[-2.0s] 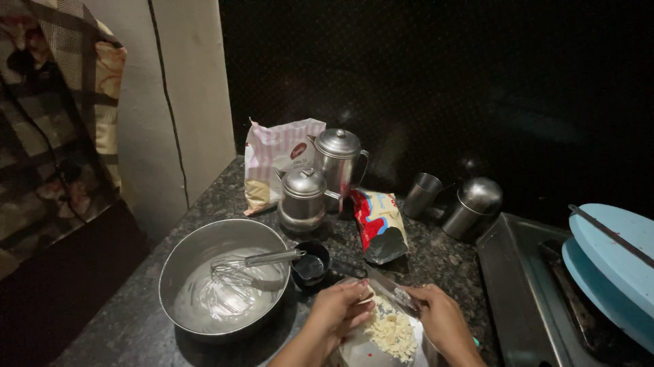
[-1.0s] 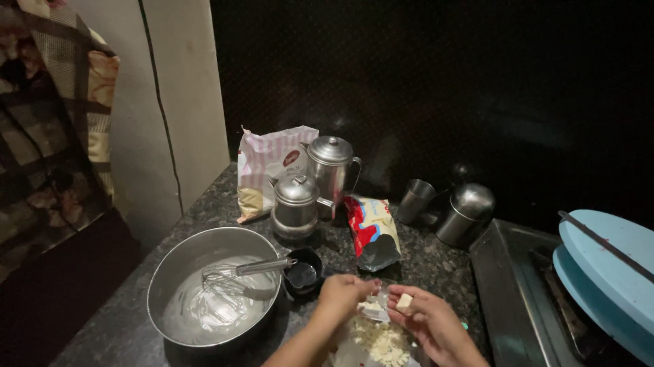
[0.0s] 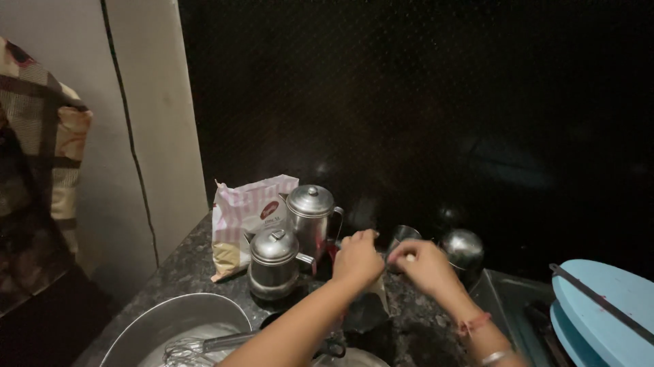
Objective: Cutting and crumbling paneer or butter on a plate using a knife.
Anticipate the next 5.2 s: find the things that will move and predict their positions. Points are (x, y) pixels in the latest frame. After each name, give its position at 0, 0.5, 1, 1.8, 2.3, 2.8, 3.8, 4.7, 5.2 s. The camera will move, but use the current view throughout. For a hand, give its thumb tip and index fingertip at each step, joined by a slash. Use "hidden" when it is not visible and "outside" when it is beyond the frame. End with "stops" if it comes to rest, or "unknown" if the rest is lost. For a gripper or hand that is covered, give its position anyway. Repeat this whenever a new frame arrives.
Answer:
knife with teal handle: outside outside outside outside outside outside outside (392, 352) (397, 345)
red and cream packet: (364, 283) (367, 262) (378, 245) (387, 248) (373, 248) (359, 242) stops
left hand: (377, 253)/(374, 234) (374, 263)/(369, 252) (358, 234)/(363, 233) (339, 258)/(348, 266) (339, 283)/(343, 283) (344, 281)/(345, 276) (352, 285)/(360, 283) outside (373, 359)/(363, 358)
right hand: (397, 261)/(392, 260) (389, 294)/(377, 275) (378, 241)/(380, 216) (379, 206)/(380, 206) (356, 214)/(353, 191) (368, 217)/(349, 198) (414, 354)/(397, 329) (402, 365)/(406, 357) (405, 349)/(400, 366)

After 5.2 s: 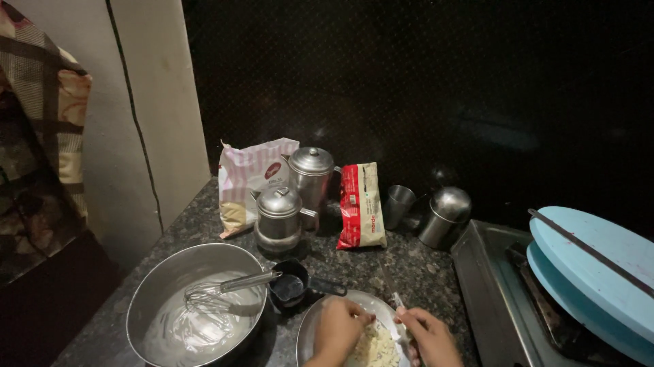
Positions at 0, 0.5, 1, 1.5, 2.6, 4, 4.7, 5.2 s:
knife with teal handle: (398, 301) (383, 311) (378, 310) (386, 310) (393, 315) (380, 314) stops
left hand: (372, 319)/(362, 319) (372, 324)/(378, 330) (365, 322)/(375, 328) (364, 319)/(362, 326) (370, 358)/(369, 347) (371, 331)/(374, 324) (358, 317)/(360, 316) (359, 330)/(353, 314)
right hand: (402, 310)/(397, 326) (378, 321)/(382, 315) (381, 320)/(383, 313) (381, 327)/(393, 311) (392, 344)/(403, 324) (378, 324)/(384, 314) (387, 341)/(390, 313) (386, 329)/(397, 338)

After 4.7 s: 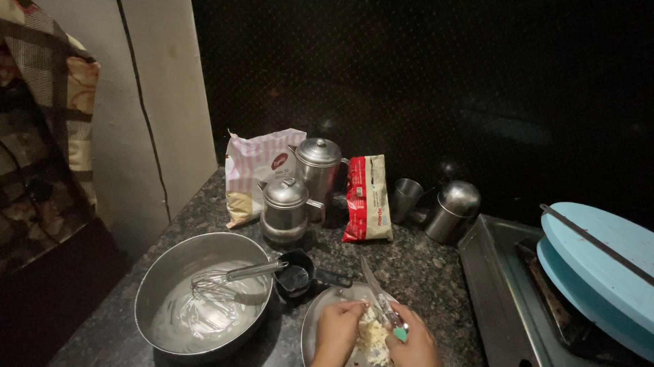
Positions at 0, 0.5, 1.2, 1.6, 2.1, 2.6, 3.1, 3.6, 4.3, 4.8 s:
knife with teal handle: (384, 303) (385, 304) (392, 300) (386, 300) (397, 309) (395, 345) (395, 333) (392, 328) (400, 327) (400, 328)
left hand: (362, 306)/(363, 306) (362, 319)/(356, 304) (351, 293)/(356, 297) (349, 295)/(352, 296) (337, 287)/(343, 292) (318, 290)/(330, 292) (314, 295)/(318, 291) (312, 299)/(309, 294) (322, 293)/(324, 289) (313, 291)/(316, 288)
right hand: (390, 331)/(393, 304) (389, 318)/(400, 328) (374, 320)/(397, 306) (388, 328)/(397, 304) (401, 328)/(406, 311) (421, 359)/(410, 349) (416, 349)/(408, 340) (415, 344)/(403, 333) (415, 338)/(408, 327) (423, 344)/(411, 333)

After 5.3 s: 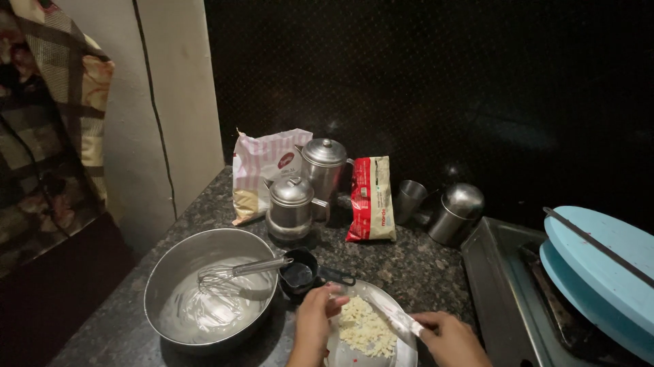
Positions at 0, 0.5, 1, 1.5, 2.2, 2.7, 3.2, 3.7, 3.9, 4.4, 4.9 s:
knife with teal handle: (404, 320) (430, 287) (388, 202) (318, 196) (290, 256) (305, 254) stops
left hand: (325, 289)/(337, 288) (357, 256)/(360, 251) (336, 194)/(317, 156) (289, 150)/(307, 154) (303, 207)/(311, 211) (307, 209)/(312, 206) (327, 171)/(336, 173) (339, 173)/(340, 176) (345, 174)/(353, 177) (347, 186)/(355, 188) (353, 190)/(360, 193)
right hand: (421, 329)/(417, 322) (405, 294)/(419, 294) (394, 241)/(397, 205) (340, 231)/(339, 202) (313, 277)/(305, 254) (318, 261)/(313, 239) (392, 148)/(392, 134) (407, 166)/(413, 150) (421, 176)/(434, 154) (427, 203)/(434, 177) (421, 218)/(425, 194)

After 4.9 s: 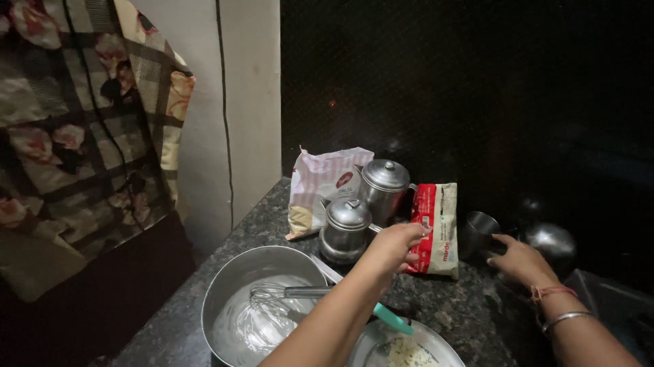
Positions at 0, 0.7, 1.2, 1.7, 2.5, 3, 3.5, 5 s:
small steel tumbler: (476, 234) (476, 234) (478, 238) (485, 269) (476, 302) (478, 296) (474, 294) (474, 292)
steel spoon: hidden hidden hidden hidden hidden (494, 311) (484, 286) (482, 288)
left hand: (423, 230)/(428, 231) (427, 230)/(430, 233) (423, 234)/(429, 237) (426, 240)/(429, 245) (492, 345)/(458, 265) (506, 327)/(464, 271) (501, 323)/(466, 278) (500, 319)/(464, 280)
right hand: (490, 262)/(497, 234) (489, 255)/(496, 233) (483, 246)/(490, 245) (491, 270)/(499, 273) (504, 299)/(505, 280) (486, 292)/(477, 289) (492, 280)/(485, 283) (491, 281)/(481, 286)

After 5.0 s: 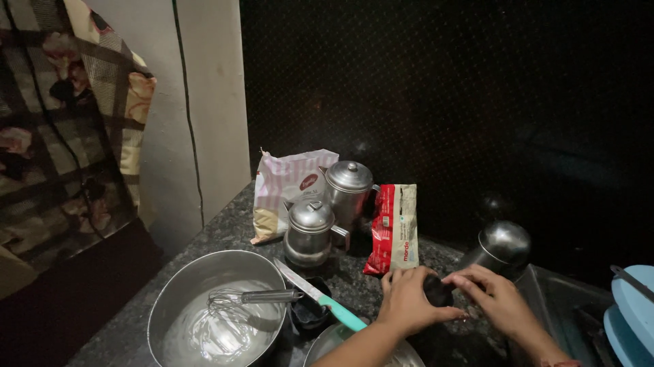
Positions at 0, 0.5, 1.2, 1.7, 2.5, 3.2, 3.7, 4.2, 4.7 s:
right hand: (456, 279)/(448, 283) (452, 275)/(446, 281) (451, 277)/(446, 286) (454, 275)/(446, 282) (510, 250)/(489, 257) (458, 278)/(448, 284) (453, 281)/(445, 287) stops

